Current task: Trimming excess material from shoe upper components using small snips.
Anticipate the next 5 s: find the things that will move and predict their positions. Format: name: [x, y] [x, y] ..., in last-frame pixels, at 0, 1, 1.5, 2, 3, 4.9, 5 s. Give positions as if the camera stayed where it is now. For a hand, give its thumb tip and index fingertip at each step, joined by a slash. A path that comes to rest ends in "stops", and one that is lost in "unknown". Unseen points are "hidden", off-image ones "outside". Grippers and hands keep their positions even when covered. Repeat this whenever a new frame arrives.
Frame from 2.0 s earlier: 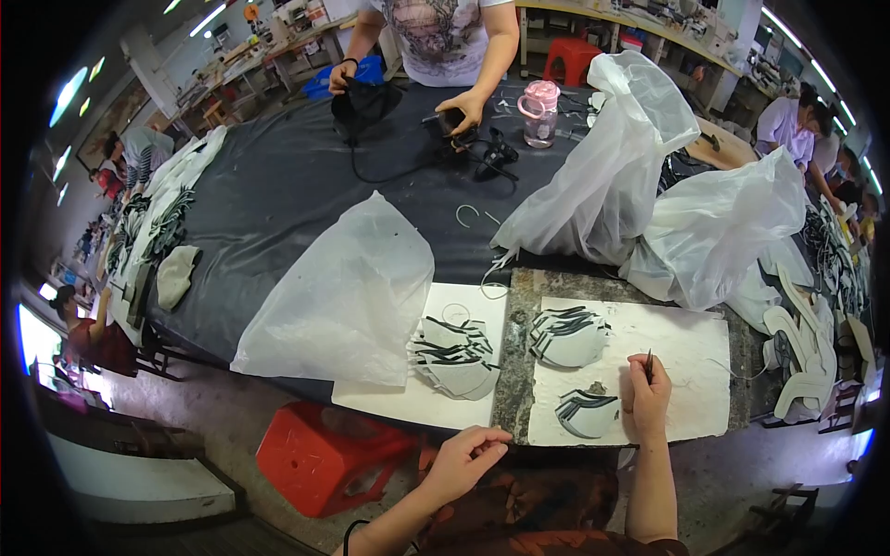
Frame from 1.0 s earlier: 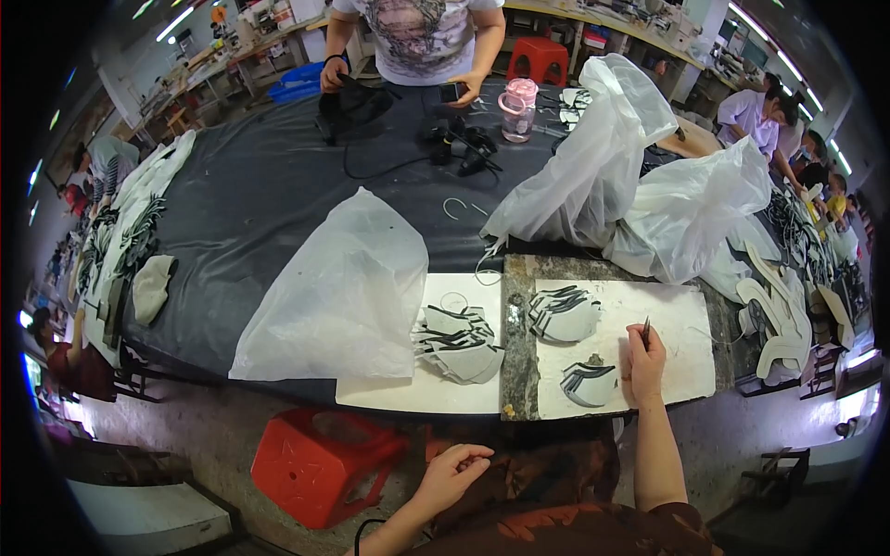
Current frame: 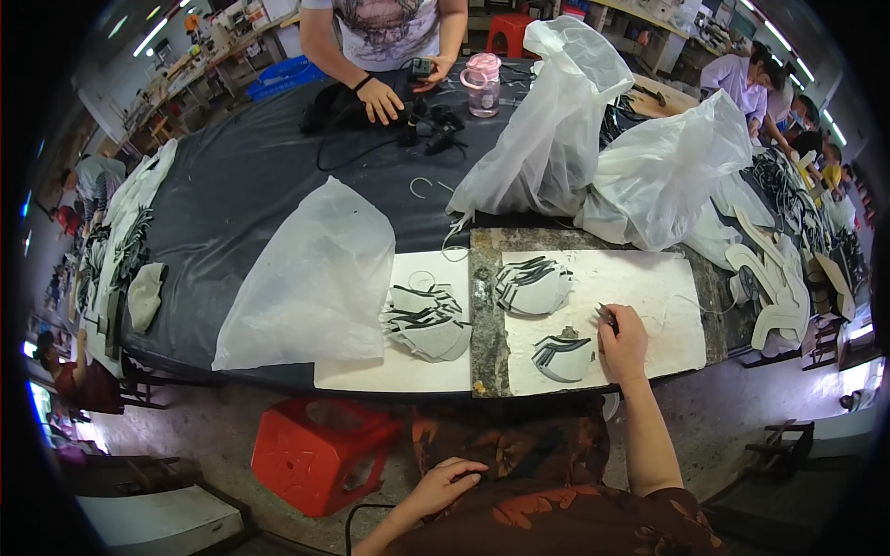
small black thread snips: [608, 317] [611, 320] [594, 313] [607, 371] [605, 417] [615, 424] [616, 422]
thin white tape strip: [693, 304] [693, 304] [693, 304] [693, 304] [592, 385] [583, 392] [582, 390]
left hand: [478, 478]/[484, 466] [452, 452]/[455, 446] [482, 431]/[485, 427] [548, 385]/[556, 373] [606, 388]/[604, 388] [612, 392]/[614, 389] [614, 392]/[614, 388]
right hand: [606, 324]/[608, 311] [606, 325]/[608, 313] [594, 323]/[598, 312] [602, 376]/[604, 360] [608, 418]/[598, 410] [615, 424]/[609, 418] [614, 425]/[610, 417]

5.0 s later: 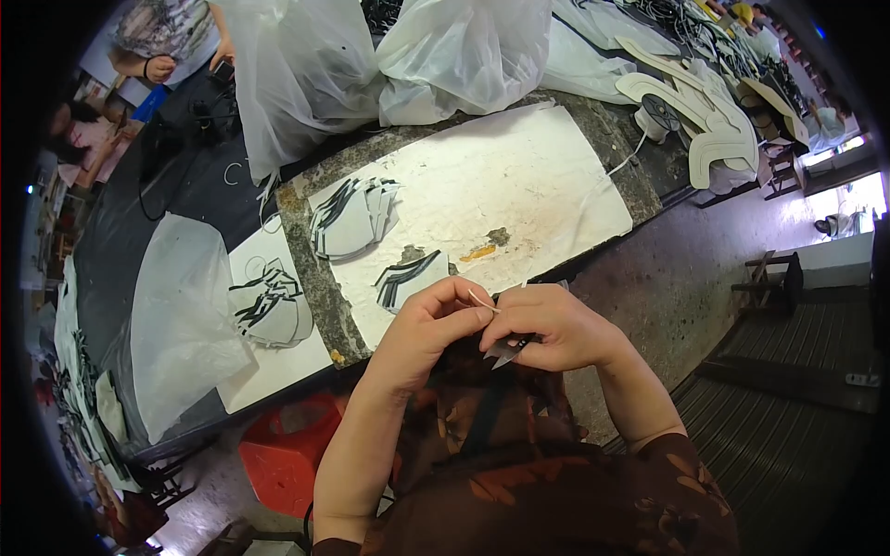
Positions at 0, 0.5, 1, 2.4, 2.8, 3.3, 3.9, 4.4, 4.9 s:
small black thread snips: [508, 349] [498, 334] [489, 307] [453, 274] [441, 277] [436, 280] [430, 284] [448, 271] [449, 273]
thin white tape strip: [485, 303] [470, 320] [460, 309] [446, 309] [446, 305] [440, 307] [434, 304] [449, 296] [448, 297]
left hand: [486, 312]/[489, 304] [468, 316]/[470, 312] [454, 325]/[452, 321] [415, 327]/[415, 311] [421, 324]/[420, 306] [418, 325]/[419, 308] [419, 328]/[418, 308] [417, 322]/[415, 304] [418, 326]/[417, 288]
right hand: [509, 352]/[494, 347] [482, 350]/[477, 329] [469, 322]/[467, 315] [428, 288]/[438, 293] [424, 288]/[434, 284] [422, 283]/[433, 281] [424, 288]/[432, 283] [439, 277]/[445, 271] [442, 277]/[449, 270]

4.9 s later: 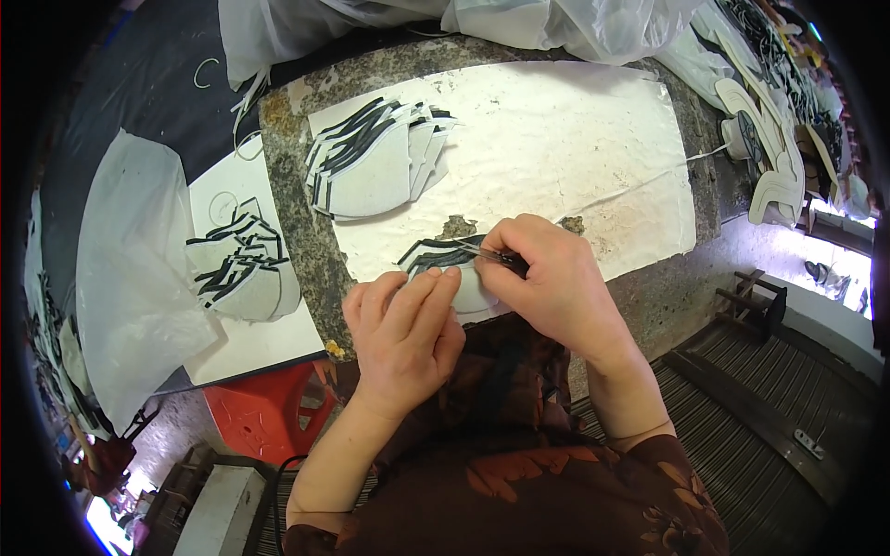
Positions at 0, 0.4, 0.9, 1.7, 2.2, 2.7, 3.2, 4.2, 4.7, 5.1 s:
small black thread snips: [498, 257] [510, 237] [517, 225] [545, 216] [548, 226] [548, 262] [510, 274] [492, 260] [489, 273] [489, 245]
thin white tape strip: [470, 263] [491, 248] [500, 238] [509, 235] [506, 245] [503, 272] [495, 254] [499, 247] [493, 252] [497, 242]
grey shoe upper piece with black stripes: [462, 281] [462, 281] [462, 281] [462, 281] [462, 281] [463, 298] [436, 338] [470, 333] [467, 335] [461, 326]
left hand: [443, 314]/[453, 271] [446, 314]/[463, 271] [454, 314]/[484, 262] [442, 311]/[455, 248] [447, 309]/[451, 255] [488, 314]/[476, 285] [462, 293]/[466, 283] [485, 282]/[487, 261] [477, 285]/[482, 266] [474, 276]/[479, 258]
right hand: [488, 262]/[499, 253] [505, 245]/[513, 237] [514, 236]/[521, 223] [518, 226]/[522, 219] [515, 247]/[520, 237] [510, 279]/[515, 264] [516, 279]/[502, 261] [507, 260]/[480, 248] [499, 277]/[471, 254] [500, 239]/[474, 220]

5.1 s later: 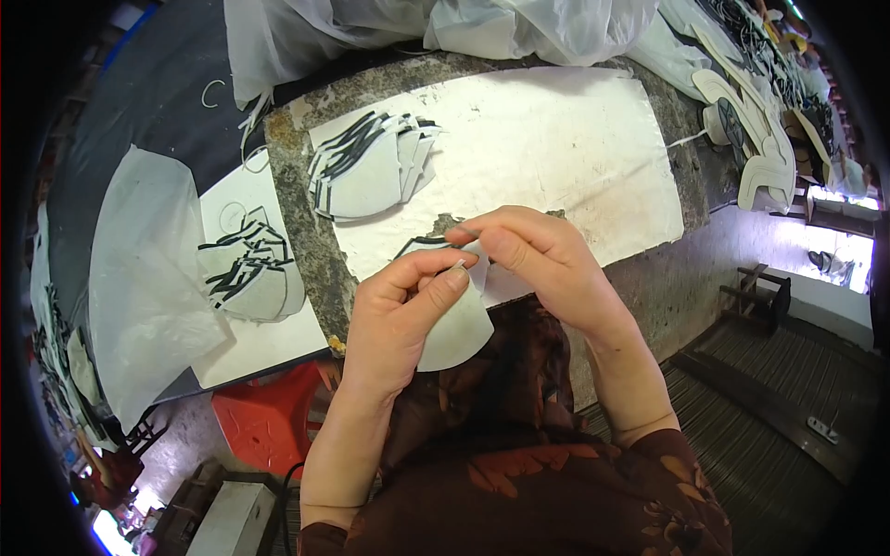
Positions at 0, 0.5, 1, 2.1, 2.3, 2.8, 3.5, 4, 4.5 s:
small black thread snips: [473, 246] [504, 256] hidden hidden hidden [482, 328] [469, 268] stops
thin white tape strip: [480, 243] [499, 276] hidden [421, 312] [456, 318] [456, 322] [441, 289] [442, 286] [440, 282]
grey shoe upper piece with black stripes: [452, 322] [458, 329] [347, 315] [234, 289] stops
left hand: [461, 276]/[466, 260] [475, 310]/[456, 300] [345, 310]/[340, 303] [416, 302]/[421, 289] [432, 317]/[425, 310] [442, 328]/[441, 322] [441, 329]/[444, 299] [436, 328]/[441, 300] [432, 328]/[438, 302]
right hand: [481, 240]/[459, 225] [468, 283]/[473, 287] [445, 270]/[435, 249] [450, 370]/[444, 356] [462, 377]/[456, 364] [471, 347]/[463, 320] [448, 279]/[459, 279] [449, 275]/[459, 272] [447, 271]/[459, 270]

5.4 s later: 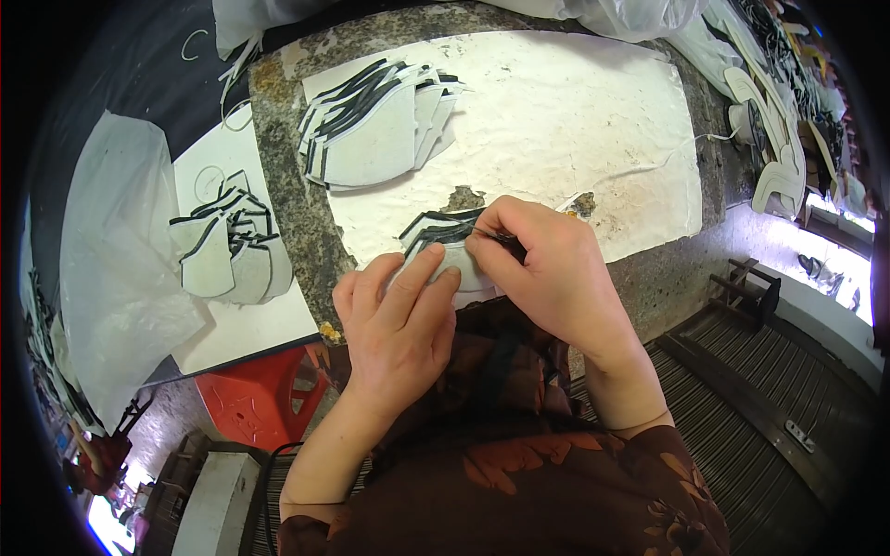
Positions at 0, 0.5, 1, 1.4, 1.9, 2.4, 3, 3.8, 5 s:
small black thread snips: [501, 238] [508, 233] [513, 226] [520, 211] [521, 196] [523, 203] [522, 197] [541, 190] [542, 197]
thin white tape strip: [463, 243] [472, 242] [481, 230] [497, 218] [496, 209] [495, 213] [495, 210] [506, 211] [503, 233]
grey shoe upper piece with black stripes: [456, 264] [456, 264] [456, 264] [456, 264] [456, 264] [456, 264] [456, 264] [456, 264] [468, 286]
left hand: [439, 300]/[451, 273] [439, 295]/[452, 251] [436, 302]/[455, 250] [439, 301]/[473, 245] [443, 300]/[479, 239] [439, 301]/[466, 246] [447, 300]/[469, 242] [437, 294]/[468, 239] [490, 242]/[481, 247]
right hand: [483, 241]/[492, 237] [495, 236]/[505, 237] [500, 228]/[509, 225] [512, 217]/[520, 212] [509, 202]/[517, 202] [512, 208]/[520, 206] [506, 203]/[519, 199] [522, 199]/[523, 215] [517, 223]/[516, 227]

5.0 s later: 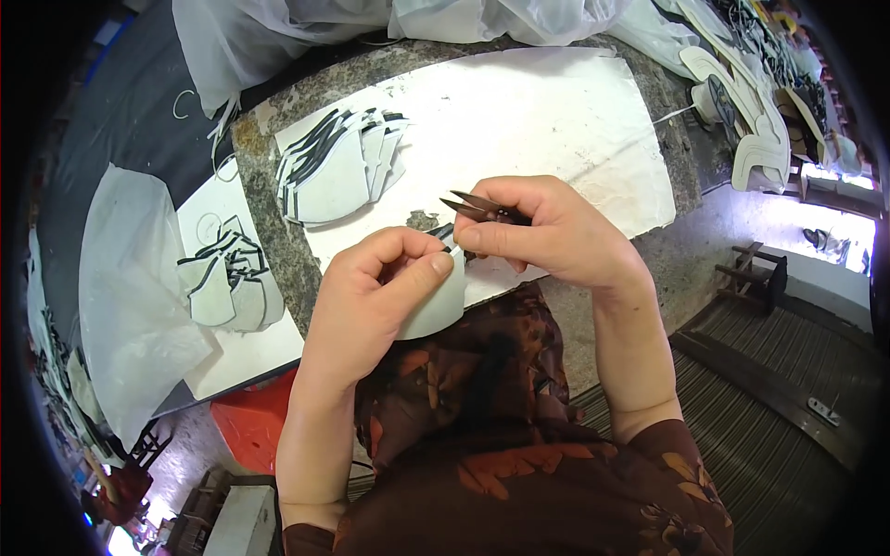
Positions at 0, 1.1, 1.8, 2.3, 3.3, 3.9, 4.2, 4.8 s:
small black thread snips: [484, 210] [464, 236] [433, 236] [462, 229] [443, 305] [470, 333] [483, 310] [449, 252]
thin white tape strip: [453, 247] [444, 224] [435, 239] [430, 259] [423, 252] [442, 313] [432, 323] [419, 277]
grey shoe upper piece with black stripes: [431, 299] [415, 305] [426, 307] [426, 308] [222, 287] stops
left hand: [443, 257]/[439, 262] [404, 255]/[417, 237] [412, 261]/[422, 242] [418, 267]/[421, 248] [300, 291]/[301, 245] [416, 321]/[412, 312] [413, 331]/[412, 319] [417, 319]/[417, 289]
right hand: [461, 236]/[466, 240] [471, 249]/[452, 229] [449, 227]/[440, 261] [432, 250]/[434, 258] [444, 317]/[416, 316] [454, 353]/[432, 321] [450, 321]/[449, 303] [424, 265]/[438, 260]

